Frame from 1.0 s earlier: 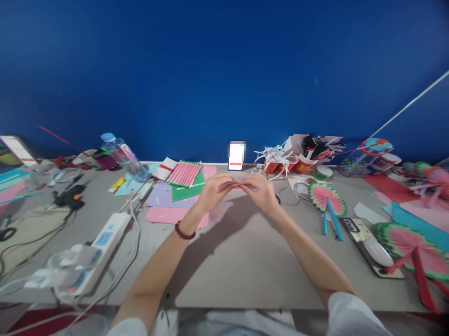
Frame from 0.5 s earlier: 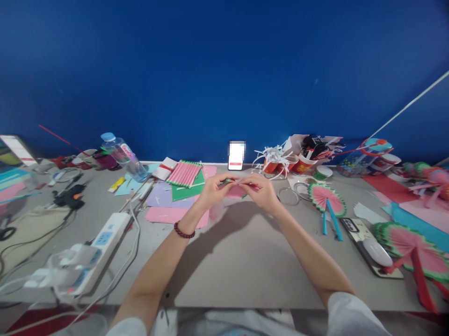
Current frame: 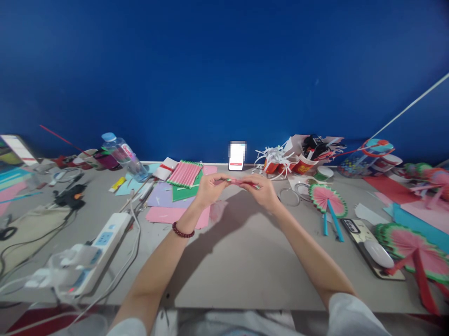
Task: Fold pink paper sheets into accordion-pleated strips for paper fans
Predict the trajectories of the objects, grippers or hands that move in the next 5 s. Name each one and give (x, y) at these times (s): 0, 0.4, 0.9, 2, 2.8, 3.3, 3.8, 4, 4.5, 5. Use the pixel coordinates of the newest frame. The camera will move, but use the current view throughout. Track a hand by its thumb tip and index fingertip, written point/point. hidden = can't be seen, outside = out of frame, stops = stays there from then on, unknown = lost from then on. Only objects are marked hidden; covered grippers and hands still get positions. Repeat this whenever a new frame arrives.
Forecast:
left hand: (235, 180)/(236, 180) (231, 179)/(234, 179) (235, 186)/(235, 187) (236, 185)/(235, 190) (236, 187)/(234, 190) (238, 188)/(237, 191) (241, 188)/(238, 193) (238, 187)/(236, 190) (232, 184)/(227, 189) (234, 187)/(231, 191)
right hand: (241, 184)/(238, 183) (243, 183)/(239, 182) (239, 187)/(236, 187) (242, 186)/(239, 188) (243, 185)/(242, 179) (245, 184)/(245, 185) (242, 187)/(242, 185) (245, 184)/(247, 185) stops

